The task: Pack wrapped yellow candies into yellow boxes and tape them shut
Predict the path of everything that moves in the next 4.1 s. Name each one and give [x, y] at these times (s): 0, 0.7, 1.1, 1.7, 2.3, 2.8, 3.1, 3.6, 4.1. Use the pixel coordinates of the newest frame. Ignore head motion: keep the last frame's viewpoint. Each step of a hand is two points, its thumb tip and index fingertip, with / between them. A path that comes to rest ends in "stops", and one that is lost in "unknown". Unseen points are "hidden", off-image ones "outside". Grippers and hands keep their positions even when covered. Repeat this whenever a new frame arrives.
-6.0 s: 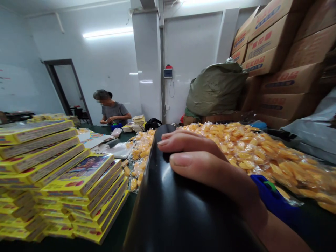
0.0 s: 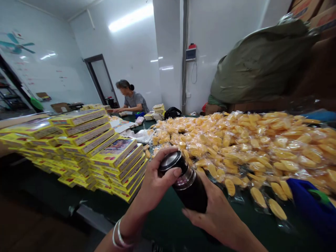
black thermos bottle: [191, 190] [200, 188] [205, 216] [205, 200] [215, 190] [205, 189] [225, 223] [257, 206] outside
black and silver thermos lid: [173, 165] [193, 163] [194, 184] [204, 167] [214, 170] [235, 168] [250, 166] [275, 163] outside
left hand: [183, 167]/[179, 151] [207, 173]/[202, 157] [195, 212]/[208, 176] [200, 182]/[206, 163] [212, 179]/[208, 160] unknown
right hand: [188, 205]/[186, 179] [193, 196]/[195, 172] [202, 231]/[189, 186] [197, 206]/[195, 177] [199, 199]/[202, 173] [188, 226]/[194, 174] outside/[201, 192] [243, 200]/[243, 174] outside

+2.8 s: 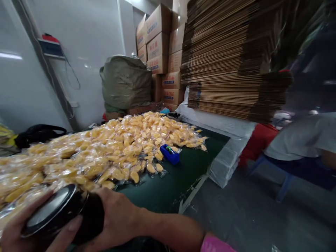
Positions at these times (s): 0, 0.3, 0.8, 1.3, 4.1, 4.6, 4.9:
black thermos bottle: [87, 216] [110, 228] [125, 186] [166, 123] [183, 115] stops
black and silver thermos lid: [86, 175] [98, 166] [114, 154] [164, 107] [184, 110] stops
bunch of wrapped yellow candies: hidden hidden hidden hidden [191, 145] [194, 147] [183, 148]
right hand: outside/[68, 212] outside/[82, 223] [122, 192]/[125, 171] [167, 131]/[171, 128] [179, 117]/[181, 115] [200, 149]/[207, 142] [181, 149]/[189, 143]

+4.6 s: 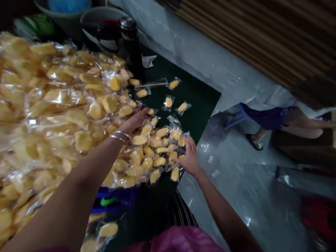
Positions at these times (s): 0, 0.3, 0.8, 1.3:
bunch of wrapped yellow candies: [162, 146] [144, 149] [132, 153] [129, 163]
right hand: [172, 158]/[184, 138] [139, 165]/[152, 143] [132, 163]/[138, 141] [154, 181]/[162, 151]

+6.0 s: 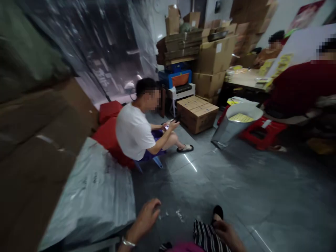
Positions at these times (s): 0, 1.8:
left hand: [160, 211]/[162, 208] [175, 97]/[175, 99]
right hand: [212, 227]/[212, 229] [172, 98]/[173, 99]

